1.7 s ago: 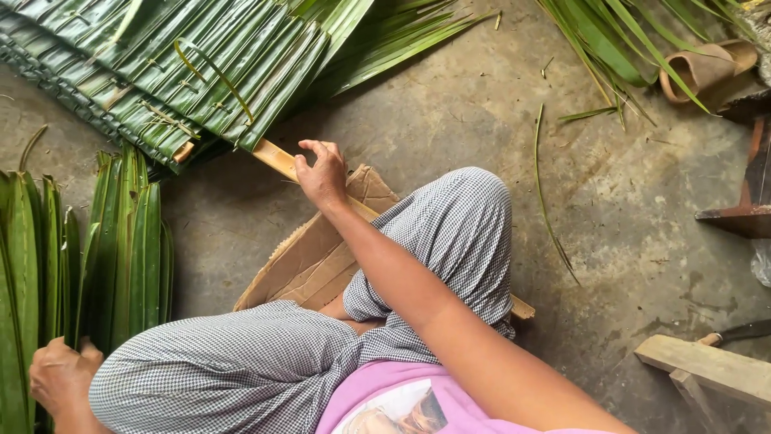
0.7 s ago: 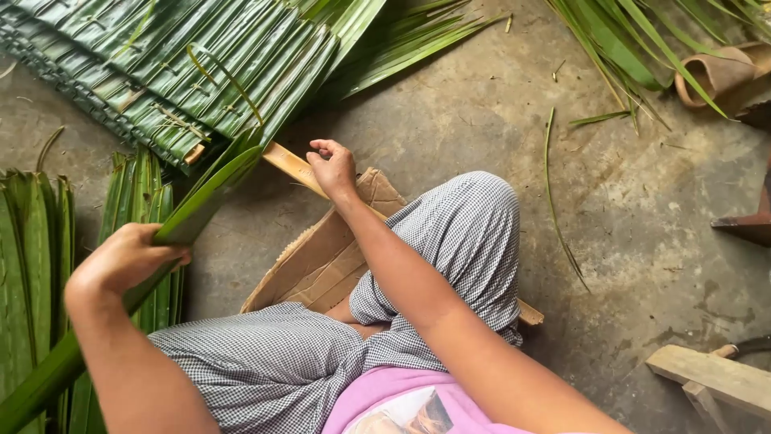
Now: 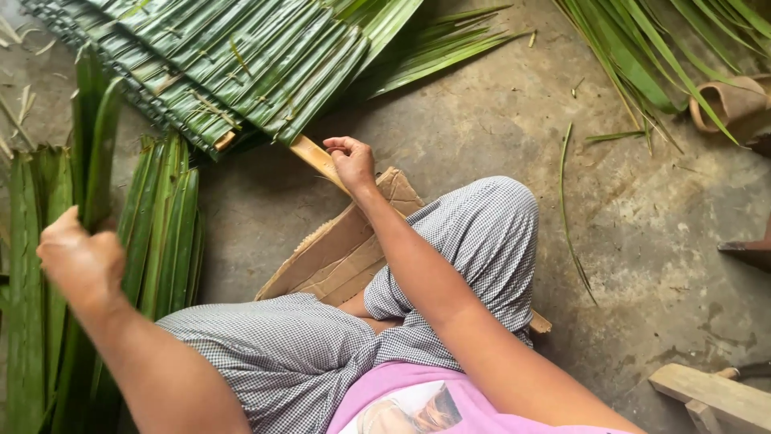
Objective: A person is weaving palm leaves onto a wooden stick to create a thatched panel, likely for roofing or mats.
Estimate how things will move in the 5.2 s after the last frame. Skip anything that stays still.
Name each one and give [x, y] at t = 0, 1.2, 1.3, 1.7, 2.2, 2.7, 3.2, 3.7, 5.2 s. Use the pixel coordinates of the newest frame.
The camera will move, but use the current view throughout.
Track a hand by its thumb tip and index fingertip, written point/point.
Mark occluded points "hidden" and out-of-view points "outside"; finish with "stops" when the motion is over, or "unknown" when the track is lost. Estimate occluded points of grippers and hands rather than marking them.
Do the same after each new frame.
pair of long green palm leaves: [89, 247] [189, 253] [190, 246] [190, 244] [197, 244] [264, 230] [277, 229] [218, 249] [243, 234]
single long green palm leaf: hidden [238, 243] [249, 240] [253, 245] [253, 269] [283, 249] [279, 251] [267, 270] [267, 270]
left hand: [98, 232]/[99, 219] [272, 174]/[253, 163] [264, 180]/[254, 172] [267, 188]/[247, 168] [273, 200]/[255, 181] [305, 210]/[281, 189] [298, 202]/[287, 191] [267, 192]/[259, 169] [274, 197]/[270, 178]
right hand: [337, 154]/[325, 145] [362, 113]/[362, 125] [351, 124]/[365, 135] [364, 125]/[368, 133] [414, 122]/[386, 129] [401, 125]/[387, 125] [407, 133]/[403, 142] [396, 143]/[448, 123] [336, 141]/[347, 138]

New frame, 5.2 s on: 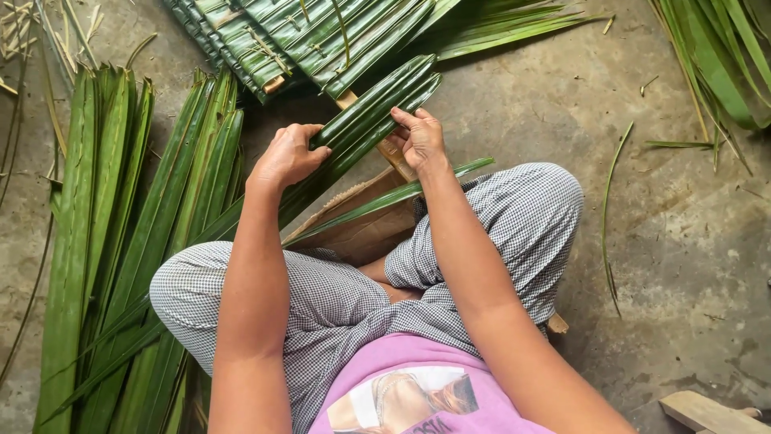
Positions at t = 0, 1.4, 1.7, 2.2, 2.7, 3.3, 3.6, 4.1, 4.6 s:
pair of long green palm leaves: [289, 187] [285, 182] [282, 176] [287, 173] [290, 175] [288, 176] [288, 175] [318, 164] [390, 87]
left hand: [328, 154]/[326, 134] [360, 160]/[347, 119] [358, 150]/[346, 109] [359, 149]/[344, 110] [358, 149]/[342, 110] [361, 140]/[337, 108] [331, 140]/[321, 133] [351, 114]/[347, 129] [353, 107]/[354, 110]
right hand: [394, 108]/[405, 106] [414, 79]/[424, 84] [414, 74]/[424, 82] [403, 75]/[410, 83] [353, 81]/[371, 99] [363, 91]/[374, 101] [360, 91]/[372, 100] [364, 102]/[374, 110] [364, 98]/[363, 132]

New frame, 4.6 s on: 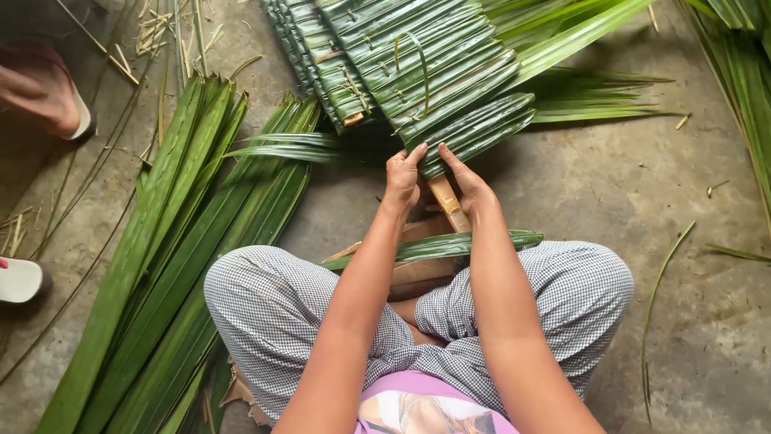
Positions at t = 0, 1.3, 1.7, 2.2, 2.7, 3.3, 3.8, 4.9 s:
pair of long green palm leaves: [464, 133] [497, 131] [493, 129] [493, 132] [492, 129] [494, 128] [494, 129] [498, 146]
left hand: [424, 144]/[423, 146] [427, 147]/[423, 149] [423, 146]/[422, 149] [421, 144]/[422, 149] [420, 144]/[421, 147] [420, 144]/[420, 147] [418, 143]/[418, 144] [401, 134]/[415, 144]
right hand: [440, 139]/[428, 168] [477, 117]/[474, 131] [470, 120]/[472, 132] [470, 122]/[473, 134] [470, 123]/[472, 136] [469, 119]/[472, 132] [467, 118]/[471, 131] [471, 129]/[474, 141]

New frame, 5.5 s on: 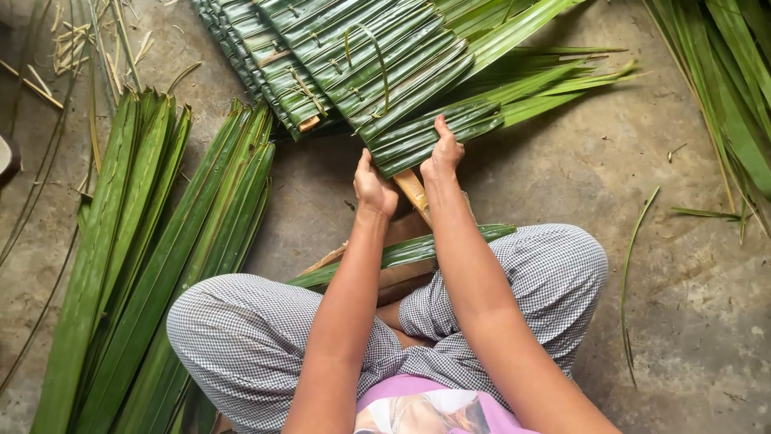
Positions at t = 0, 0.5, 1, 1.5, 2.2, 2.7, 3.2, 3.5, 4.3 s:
pair of long green palm leaves: [465, 123] [466, 114] [458, 108] [454, 99] [456, 95] [453, 99] [450, 100] [452, 102] [452, 95]
thatched palm panel on a wooden stick: [367, 51] [367, 51] [367, 51] [367, 51] [367, 51] [367, 51] [367, 51] [374, 52] [382, 43]
thin yellow-green binding strip: [377, 47] [377, 47] [377, 47] [377, 47] [377, 47] [377, 47] [377, 47] [377, 47] [361, 36]
left hand: [365, 148]/[378, 141] [363, 141]/[376, 141] [365, 138]/[382, 136] [364, 135]/[379, 134] [363, 138]/[380, 140] [370, 139]/[383, 151] [365, 134]/[372, 146] [350, 118]/[344, 113] [323, 24]/[328, 26]
right hand: [437, 111]/[441, 120] [437, 107]/[440, 118] [431, 98]/[433, 115] [430, 95]/[432, 114] [430, 93]/[431, 115] [431, 97]/[438, 120] [400, 127]/[401, 141] [401, 119]/[406, 133] [400, 109]/[399, 120]

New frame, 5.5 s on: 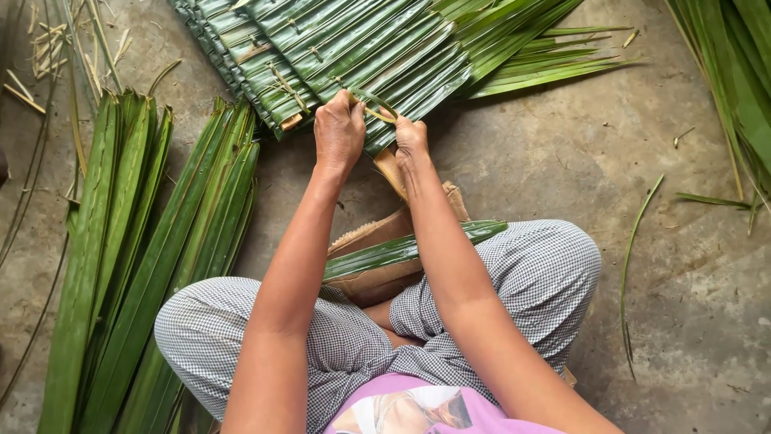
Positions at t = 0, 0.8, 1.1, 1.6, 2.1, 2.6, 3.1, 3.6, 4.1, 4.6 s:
pair of long green palm leaves: [436, 84] [437, 84] [437, 86] [470, 66] [471, 70] [465, 74] [466, 75] [467, 79] stops
thatched palm panel on a wooden stick: [351, 40] [351, 39] [352, 41] [382, 35] [384, 34] [379, 31] [380, 31] [381, 35] stops
thin yellow-green binding strip: [371, 101] [392, 102] [389, 114] [407, 95] [410, 89] [402, 95] stops
left hand: [360, 106]/[359, 111] [372, 109]/[365, 110] [363, 115]/[359, 120] [391, 135]/[396, 118] [410, 137]/[415, 137] [410, 162]/[402, 150] [385, 129]/[385, 123] [409, 138]/[414, 142] [414, 133]/[417, 133] [417, 132]/[418, 133]
right hand: [387, 105]/[398, 116] [383, 104]/[390, 109] [389, 106]/[395, 112] [423, 89]/[431, 90] [423, 88]/[431, 86] [419, 87]/[425, 95] [419, 84]/[425, 94] [419, 88]/[424, 97] [418, 90]/[426, 98] [415, 93]/[423, 104]

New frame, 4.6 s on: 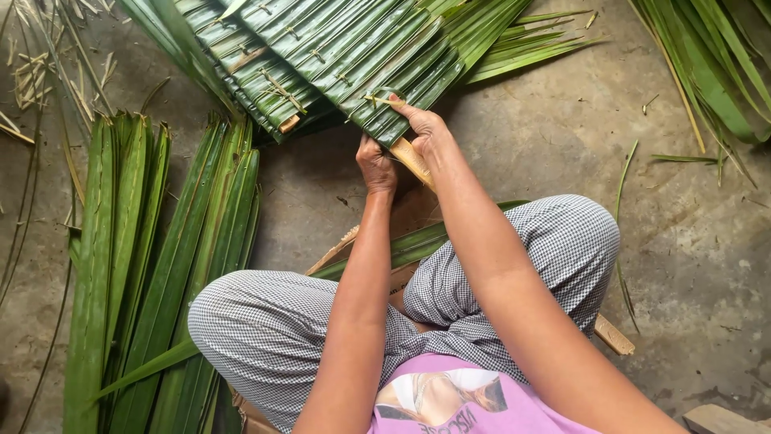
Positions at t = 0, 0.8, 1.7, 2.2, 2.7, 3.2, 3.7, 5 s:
pair of long green palm leaves: [435, 82] [435, 85] [424, 86] [423, 90] [424, 105] [411, 101] [414, 106] [409, 70]
single long green palm leaf: [400, 250] [400, 250] [400, 250] [400, 250] [400, 250] [400, 250] [400, 250] [342, 258]
thatched palm panel on a wooden stick: [349, 42] [350, 43] [337, 43] [336, 45] [341, 58] [330, 59] [336, 58] [349, 38]
thin yellow-green binding strip: [378, 100] [379, 102] [375, 109] [370, 111] [406, 169] [427, 204] [457, 177] [463, 81]
left hand: [394, 133]/[396, 134] [392, 134]/[394, 138] [375, 109]/[373, 112] [369, 117]/[380, 119] [448, 182]/[459, 185] [478, 233]/[496, 243] [460, 191]/[456, 158] [391, 251]/[379, 220]
right hand: [388, 94]/[397, 105] [387, 96]/[398, 109] [384, 112]/[394, 122] [382, 113]/[378, 125] [376, 117]/[370, 139] [364, 116]/[365, 135] [367, 112]/[365, 135] [369, 116]/[374, 125]

